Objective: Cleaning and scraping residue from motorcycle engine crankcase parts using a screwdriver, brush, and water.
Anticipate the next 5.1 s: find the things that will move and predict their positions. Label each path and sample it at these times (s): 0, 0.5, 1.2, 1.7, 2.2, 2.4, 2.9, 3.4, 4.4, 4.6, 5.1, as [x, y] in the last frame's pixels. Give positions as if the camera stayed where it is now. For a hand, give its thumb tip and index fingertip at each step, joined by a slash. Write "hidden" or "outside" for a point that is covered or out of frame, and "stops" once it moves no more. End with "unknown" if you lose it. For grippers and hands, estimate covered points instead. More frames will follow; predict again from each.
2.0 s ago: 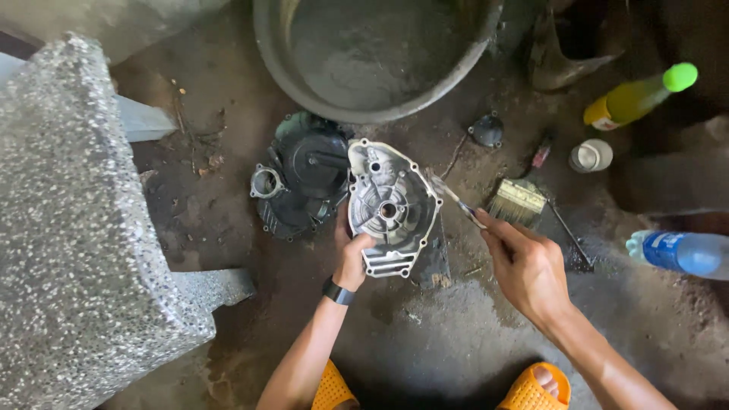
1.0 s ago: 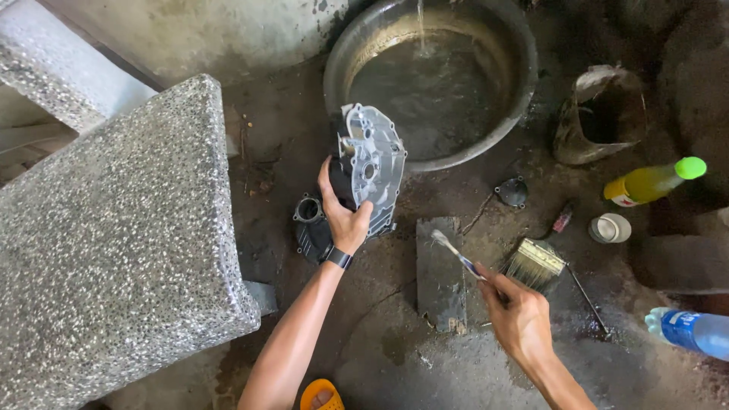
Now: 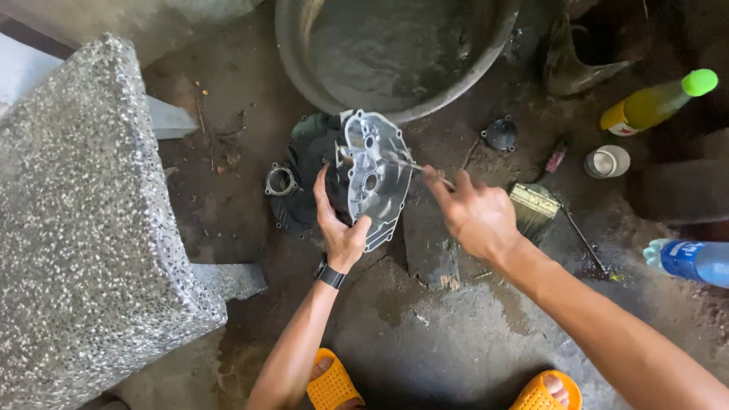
silver and black crankcase cover: [372, 181] [385, 188] [392, 198] [400, 198] [414, 200] [409, 200] [403, 202] [401, 207] [433, 209] [432, 223] [400, 211]
white and blue toothbrush: [426, 171] [433, 194] [434, 219] [417, 226] [437, 232] [428, 236] [429, 229] [493, 191] [439, 180] [434, 199] [493, 209]
left hand: [367, 214]/[329, 168] [373, 219]/[342, 172] [380, 229]/[355, 179] [391, 225]/[363, 177] [407, 225]/[377, 180] [398, 229]/[370, 182] [387, 230]/[366, 184] [377, 232]/[385, 227] [366, 207]/[397, 173] [399, 232]/[408, 188] [377, 217]/[368, 193]
right hand: [452, 204]/[428, 167] [459, 213]/[434, 184] [466, 250]/[439, 215] [442, 244]/[431, 229] [441, 244]/[430, 234] [436, 241]/[423, 235] [456, 256]/[441, 231] [487, 225]/[489, 225] [470, 196]/[458, 164] [463, 209]/[448, 181] [487, 238]/[498, 212]

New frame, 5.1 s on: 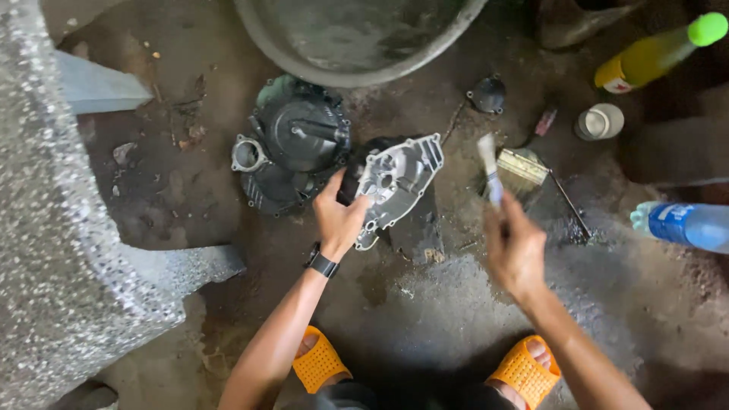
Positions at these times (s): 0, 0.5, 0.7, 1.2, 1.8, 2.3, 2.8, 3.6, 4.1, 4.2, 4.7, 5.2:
silver and black crankcase cover: [390, 186] [394, 201] [392, 203] [397, 201] [407, 196] [398, 186] [408, 185] [409, 182] [409, 188] stops
white and blue toothbrush: [493, 182] [432, 223] [430, 221] [430, 200] [438, 204] [445, 210] [438, 214] [445, 213] [448, 217] [440, 225] [429, 249] [418, 260]
left hand: [364, 193]/[354, 166] [378, 188]/[352, 163] [384, 197]/[370, 165] [376, 192]/[376, 153] [386, 203]/[386, 159] [373, 193]/[367, 152] [382, 191]/[375, 153] [403, 196]/[394, 148] [398, 191]/[392, 149] [397, 190]/[392, 149] stops
right hand: [486, 215]/[499, 185] [448, 243]/[440, 225] [445, 242]/[438, 224] [444, 229]/[433, 205] [446, 229]/[439, 206] [462, 233]/[453, 211] [460, 228]/[457, 219] [454, 228]/[440, 212] [452, 234]/[443, 217] [445, 238]/[435, 225] [433, 260]/[424, 246] [440, 283]/[420, 253]

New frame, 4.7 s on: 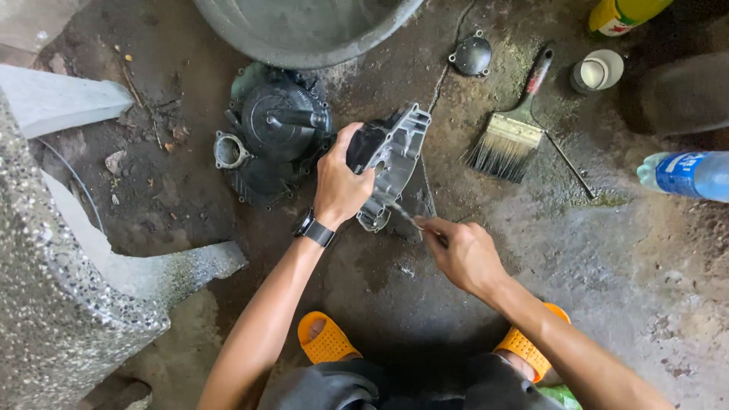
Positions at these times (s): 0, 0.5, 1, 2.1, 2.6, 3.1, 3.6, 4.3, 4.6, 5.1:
silver and black crankcase cover: [387, 162] [391, 162] [404, 155] [396, 155] [380, 146] [377, 142] [381, 140] [393, 147] stops
white and blue toothbrush: [416, 223] [406, 235] [416, 232] [423, 230] [438, 212] [419, 212] [428, 215] [421, 226] [422, 227] [417, 220]
left hand: [369, 165]/[361, 121] [372, 160]/[363, 117] [387, 167]/[373, 115] [379, 167]/[365, 119] [359, 158]/[337, 116] [353, 160]/[330, 118] [359, 166]/[337, 116] [372, 176]/[350, 124] [369, 178]/[348, 127] [367, 181]/[347, 131]
right hand: [420, 234]/[411, 220] [430, 257]/[408, 228] [436, 260]/[414, 225] [447, 261]/[420, 225] [457, 238]/[448, 213] [440, 242]/[422, 210] [453, 240]/[428, 212] [440, 254]/[427, 222] [437, 251]/[428, 226] [439, 244]/[423, 220]

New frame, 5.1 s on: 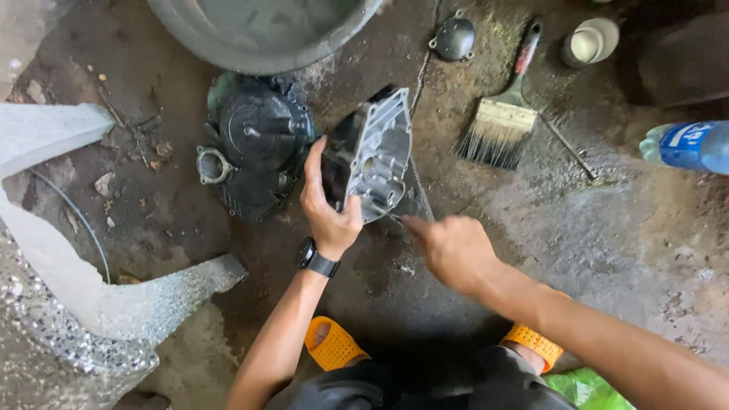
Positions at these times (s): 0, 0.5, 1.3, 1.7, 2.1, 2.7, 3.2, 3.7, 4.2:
silver and black crankcase cover: [370, 155] [361, 164] [369, 160] [364, 159] [366, 168] [355, 166] [361, 168] [357, 163] [357, 161]
white and blue toothbrush: [408, 223] [434, 233] [420, 199] [428, 219] [414, 228] [402, 197] [396, 212] [411, 208] [417, 199]
left hand: [349, 191]/[322, 142] [334, 192]/[313, 148] [345, 192]/[317, 143] [342, 184]/[317, 138] [343, 191]/[317, 150] [323, 198]/[298, 155] [339, 195]/[310, 155] [331, 195]/[306, 153] [330, 184]/[307, 146]
right hand: [431, 246]/[413, 222] [454, 262]/[438, 234] [445, 229]/[422, 193] [449, 243]/[430, 207] [418, 236]/[412, 227] [413, 226]/[399, 200] [403, 225]/[396, 212] [422, 216]/[415, 206] [435, 218]/[406, 193]

